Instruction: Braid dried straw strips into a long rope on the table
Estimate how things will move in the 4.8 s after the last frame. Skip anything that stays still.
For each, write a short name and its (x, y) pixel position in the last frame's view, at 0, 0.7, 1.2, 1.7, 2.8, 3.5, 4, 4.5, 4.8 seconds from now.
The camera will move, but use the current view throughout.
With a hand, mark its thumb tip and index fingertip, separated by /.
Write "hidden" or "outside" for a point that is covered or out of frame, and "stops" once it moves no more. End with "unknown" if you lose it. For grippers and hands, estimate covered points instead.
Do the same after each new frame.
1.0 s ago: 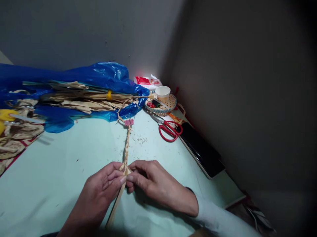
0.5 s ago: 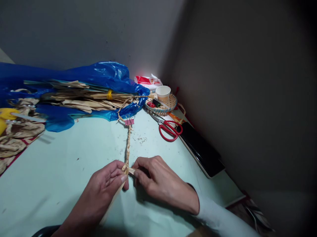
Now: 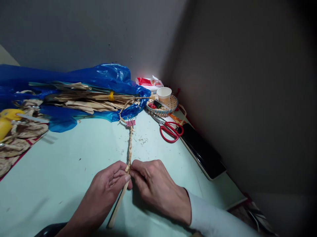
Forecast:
left hand: (133, 173)/(131, 179) (137, 175)/(132, 183) (130, 178)/(129, 186) unknown
right hand: (133, 175)/(134, 185) (131, 168)/(131, 175) (132, 171)/(133, 176) (129, 173)/(130, 176) (137, 173)/(133, 174) (136, 170)/(131, 173) (137, 171)/(138, 176) (138, 181)/(144, 187) (138, 176)/(141, 184)

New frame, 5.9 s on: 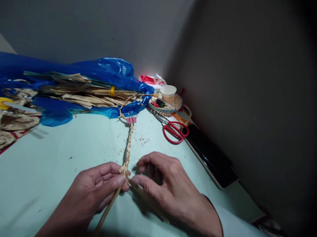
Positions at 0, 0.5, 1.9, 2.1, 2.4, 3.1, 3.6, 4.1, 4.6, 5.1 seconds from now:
braided straw rope: (127, 158) (127, 158) (129, 138) (125, 143) (120, 150) (116, 147) (117, 147) (119, 149) (121, 156) (124, 157)
red-handled scissors: (171, 128) (171, 128) (171, 128) (171, 128) (167, 127) (153, 161) (135, 176) (135, 177) (171, 140) (177, 138)
right hand: (135, 177)/(135, 178) (138, 177)/(133, 180) (111, 174)/(102, 164) (120, 153)/(112, 145) (176, 132)/(172, 130) (144, 177)/(147, 152) (123, 197)/(136, 179) (128, 189)/(138, 183) (170, 145)/(170, 145) (133, 169)/(130, 175)

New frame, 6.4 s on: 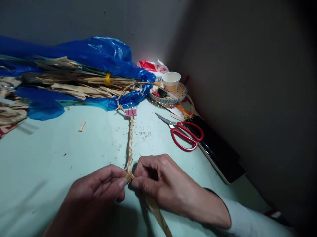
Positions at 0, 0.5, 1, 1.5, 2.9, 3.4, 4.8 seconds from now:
braided straw rope: (130, 158) (128, 156) (129, 160) (130, 162) (128, 157) (128, 160) (127, 168)
left hand: (132, 175)/(127, 185) (130, 175)/(128, 184) (124, 186)/(126, 194) (124, 200)/(131, 201) (135, 177)/(132, 181) (137, 185)/(129, 180) (110, 232)/(135, 195)
right hand: (133, 184)/(143, 189) (123, 175)/(127, 182) (128, 175)/(131, 184) (124, 182)/(131, 186) (129, 218)/(128, 211) (129, 185)/(128, 193) (128, 195)/(132, 196)

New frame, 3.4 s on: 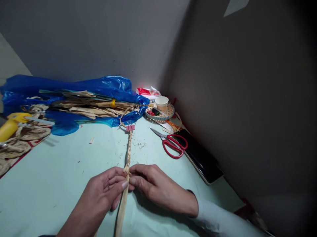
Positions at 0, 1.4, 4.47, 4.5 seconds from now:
braided straw rope: (128, 163) (127, 168) (80, 156) (77, 152)
left hand: (134, 179)/(128, 180) (113, 222)/(133, 193) (69, 168)/(70, 177) (68, 163)/(70, 172)
right hand: (128, 179)/(128, 187) (128, 183)/(130, 187) (126, 122)/(127, 126) (126, 122)/(127, 125)

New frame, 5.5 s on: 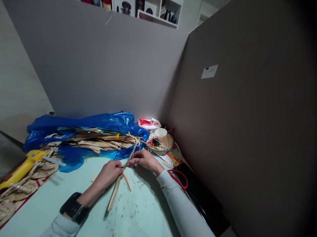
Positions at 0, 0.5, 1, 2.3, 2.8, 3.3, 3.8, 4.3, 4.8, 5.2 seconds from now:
right hand: (130, 162)/(130, 163) (128, 159)/(130, 159) (130, 161)/(130, 158) (127, 162)/(127, 161) (136, 161)/(137, 161) (128, 165)/(131, 159) (127, 163)/(130, 160) (127, 165)/(129, 161) (127, 164)/(129, 161) (134, 168)/(134, 159)

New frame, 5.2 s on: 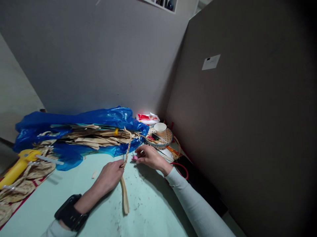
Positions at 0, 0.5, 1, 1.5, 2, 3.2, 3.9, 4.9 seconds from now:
braided straw rope: (126, 158) (126, 158) (127, 158) (128, 157) (126, 159) (130, 160) (127, 157) (129, 177)
left hand: (120, 168)/(125, 171) (121, 167)/(125, 171) (121, 168)/(126, 170) (121, 168)/(127, 168) (121, 168)/(126, 170) (132, 167)/(126, 174) (130, 169)/(127, 173) (128, 174)/(132, 174)
right hand: (135, 163)/(134, 154) (132, 164)/(135, 161) (131, 158)/(131, 160) (129, 159)/(132, 161) (131, 160)/(133, 159) (132, 155)/(133, 159) (132, 157)/(131, 160) (108, 137)/(108, 138)

